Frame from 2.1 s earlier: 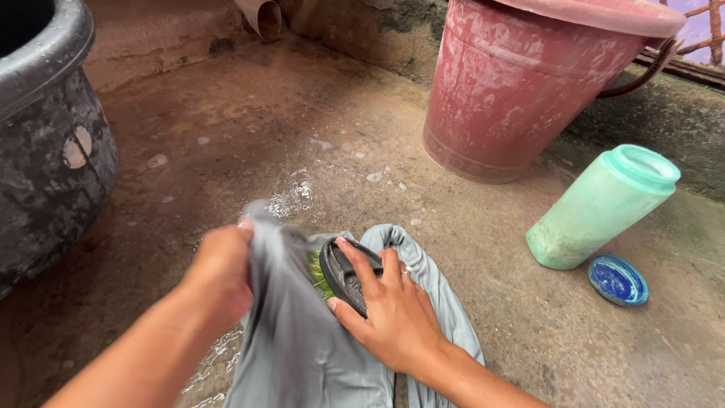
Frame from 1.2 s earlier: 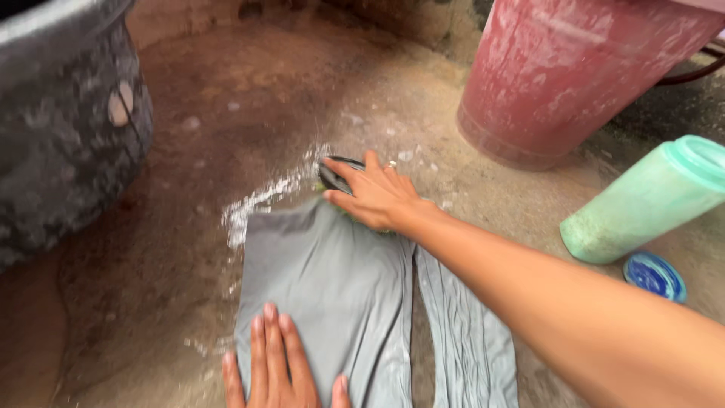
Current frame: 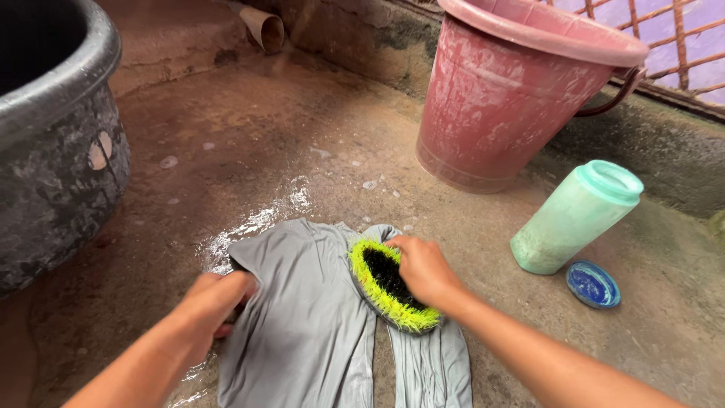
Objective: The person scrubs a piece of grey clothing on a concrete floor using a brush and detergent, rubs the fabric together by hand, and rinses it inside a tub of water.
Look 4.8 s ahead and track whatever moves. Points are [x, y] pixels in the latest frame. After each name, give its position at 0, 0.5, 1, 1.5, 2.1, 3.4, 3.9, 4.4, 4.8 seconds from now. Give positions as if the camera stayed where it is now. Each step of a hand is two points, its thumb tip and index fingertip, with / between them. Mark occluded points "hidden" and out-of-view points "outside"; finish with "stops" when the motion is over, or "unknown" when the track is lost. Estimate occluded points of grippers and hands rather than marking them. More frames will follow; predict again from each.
grey garment: [323, 317] [248, 326] [220, 286] [310, 268] [307, 297] [329, 269] [293, 283] [308, 303] [322, 326]
black scrub brush with green bristles: [393, 287] [399, 270] [399, 270] [387, 291] [390, 267] [317, 298] [319, 234] [295, 234] [303, 264]
left hand: [249, 290]/[246, 301] [135, 218]/[155, 224] [121, 172]/[155, 170] [314, 302]/[301, 273] [294, 370]/[242, 315] [328, 365]/[291, 331] [230, 267]/[218, 247] [276, 403]/[257, 356] outside/[306, 397]
right hand: [410, 254]/[389, 242] [291, 312]/[282, 271] [324, 271]/[304, 255] [358, 267]/[382, 231] [365, 273]/[368, 265] [293, 342]/[287, 276] [305, 252]/[306, 204] [284, 249]/[279, 209] [300, 282]/[291, 241]

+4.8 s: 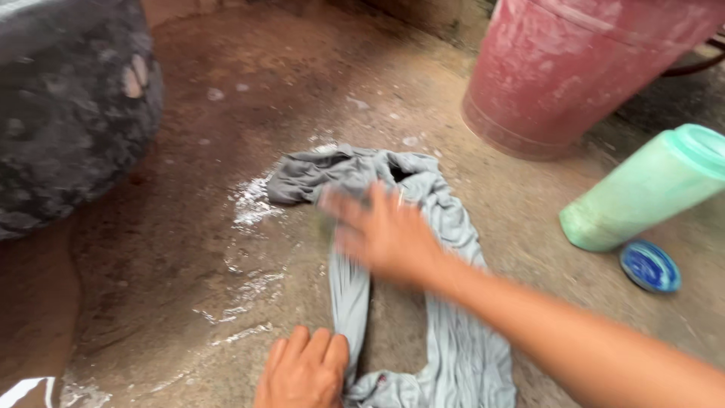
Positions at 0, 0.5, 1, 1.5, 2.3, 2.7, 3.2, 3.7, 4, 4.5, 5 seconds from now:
grey garment: [353, 289] [357, 271] [364, 235] [387, 252] [356, 309] [390, 224] [361, 255] [378, 280] [421, 315] [420, 295] [420, 290]
black scrub brush with green bristles: [346, 221] [360, 191] [370, 197] [393, 323] [353, 235] [332, 266] [391, 200] [414, 213] [417, 234] [390, 198] [404, 203]
left hand: [339, 371]/[336, 359] [328, 372]/[322, 370] [373, 291]/[365, 256] [331, 336]/[316, 323] [325, 330]/[299, 285] [327, 332]/[298, 283] [310, 295]/[295, 273] [357, 241]/[354, 225] [356, 315]/[329, 273] [350, 318]/[336, 311] [311, 284]/[292, 260]
right hand: [336, 242]/[327, 197] [348, 214]/[338, 171] [356, 213]/[358, 166] [369, 316]/[350, 267] [335, 256]/[323, 211] [319, 303]/[298, 248] [384, 211]/[390, 171] [393, 235]/[401, 192] [404, 222]/[405, 190] [377, 211]/[378, 182] [389, 196]/[400, 171]

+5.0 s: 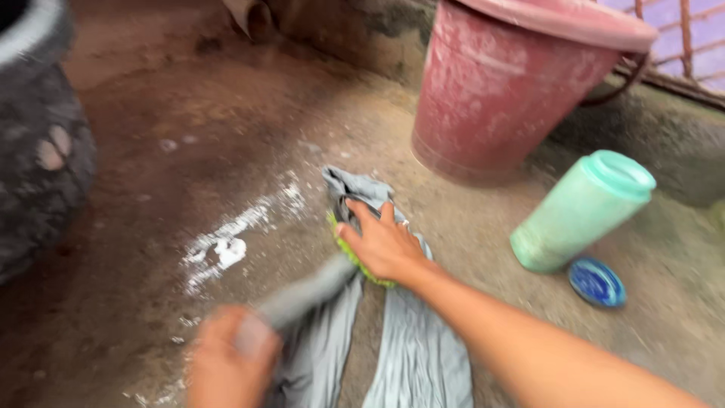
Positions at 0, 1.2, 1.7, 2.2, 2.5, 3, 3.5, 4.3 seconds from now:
grey garment: [385, 323] [364, 384] [348, 340] [352, 269] [354, 247] [335, 239] [334, 251] [309, 291]
black scrub brush with green bristles: [360, 238] [346, 310] [346, 276] [333, 173] [332, 156] [333, 285] [327, 315] [367, 289]
left hand: [273, 330]/[251, 308] [309, 389]/[328, 356] [316, 386]/[323, 311] [301, 192]/[298, 157] [323, 187]/[304, 164] [319, 341]/[289, 284] [293, 352]/[275, 291] [341, 355]/[343, 324]
right hand: [346, 231]/[357, 205] [337, 339]/[325, 286] [338, 299]/[335, 250] [326, 192]/[323, 156] [324, 174]/[323, 143] [320, 314]/[311, 264] [319, 346]/[305, 287] [349, 316]/[350, 261]

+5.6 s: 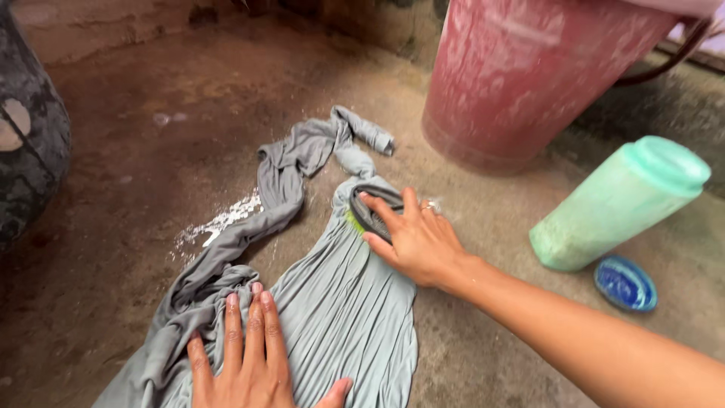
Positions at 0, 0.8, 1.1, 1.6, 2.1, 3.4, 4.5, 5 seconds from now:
grey garment: [300, 300] [273, 301] [288, 331] [240, 308] [245, 301] [287, 278] [270, 251] [252, 300]
black scrub brush with green bristles: [379, 213] [375, 238] [366, 372] [369, 262] [368, 254] [408, 376] [403, 355] [412, 264]
left hand: [345, 382]/[257, 296] [337, 313]/[347, 290] outside [342, 367]/[284, 299] [342, 367]/[295, 301] [283, 247]/[320, 276] [316, 298]/[308, 284] [369, 349]/[334, 304]
right hand: [364, 235]/[361, 191] [359, 261]/[363, 215] outside/[350, 331] [348, 286]/[343, 229] [355, 282]/[352, 228] [329, 227]/[298, 250] outside/[389, 301] [392, 316]/[419, 210]

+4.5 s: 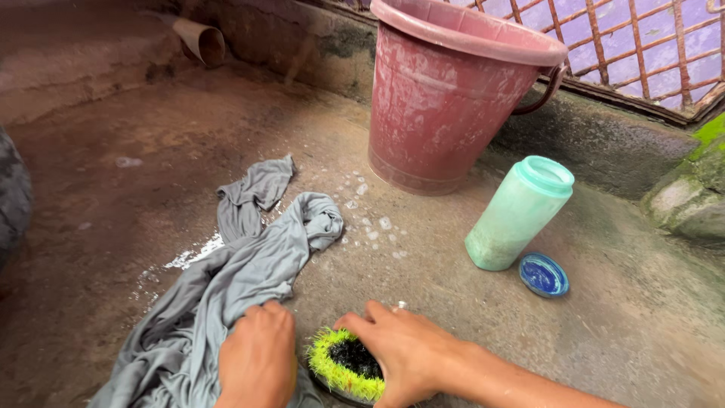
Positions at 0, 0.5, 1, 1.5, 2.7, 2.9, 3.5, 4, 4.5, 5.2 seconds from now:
grey garment: [232, 289] [217, 335] [202, 349] [204, 326] [264, 320] [244, 374] [204, 353] [237, 322] [245, 326] [292, 259]
black scrub brush with green bristles: [353, 365] [351, 285] [279, 356] [287, 348] [331, 267] [327, 357] [355, 312] [385, 312] stops
left hand: [278, 328]/[269, 316] [327, 367]/[294, 331] [322, 403]/[267, 332] [301, 402]/[238, 345] [287, 345]/[289, 335] outside [291, 393]/[281, 381] [232, 287]/[256, 298] [232, 283]/[244, 300] [235, 186]/[230, 174]
right hand: outside/[343, 321] [341, 332]/[359, 240] [282, 390]/[259, 319] [287, 392]/[255, 339] [318, 292]/[317, 242] [318, 400]/[305, 326] [336, 341]/[343, 285] [305, 235]/[294, 231] [279, 267]/[258, 288] [335, 147]/[360, 101]

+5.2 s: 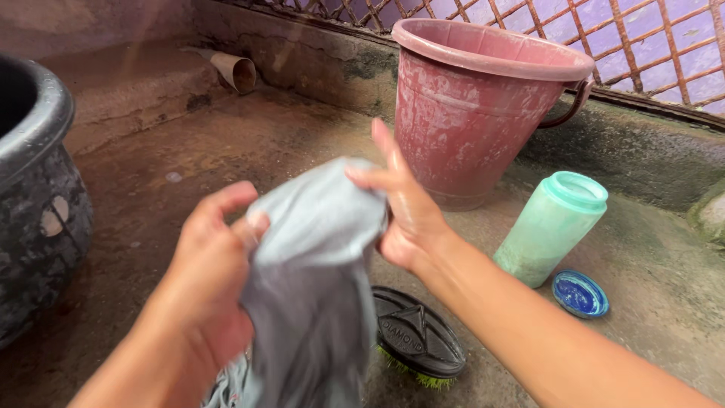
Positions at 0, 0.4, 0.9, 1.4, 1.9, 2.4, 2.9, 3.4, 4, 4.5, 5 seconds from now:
grey garment: [312, 278] [274, 290] [294, 280] [293, 289] [306, 268] [308, 242] [285, 301] [235, 365] [226, 357] [232, 340] [290, 322]
black scrub brush with green bristles: [413, 334] [413, 334] [413, 334] [413, 334] [413, 334] [413, 334] [397, 345] [307, 364] [314, 332] [315, 342] [348, 239]
left hand: [258, 209]/[253, 197] [275, 236]/[248, 198] [292, 200]/[286, 134] [289, 215]/[308, 154] [271, 218]/[292, 215] [283, 195]/[271, 138] [317, 370]/[316, 356] outside/[299, 371] outside/[272, 367] outside/[277, 365] [348, 378]/[327, 337]
right hand: [351, 169]/[375, 123] [319, 214]/[287, 269] [327, 225]/[319, 283] [321, 265]/[322, 270] [361, 215]/[334, 223] [401, 149]/[397, 128] [385, 389]/[343, 294] [299, 356]/[279, 319] [324, 368]/[290, 318] [327, 389]/[295, 333] [340, 260]/[338, 221]

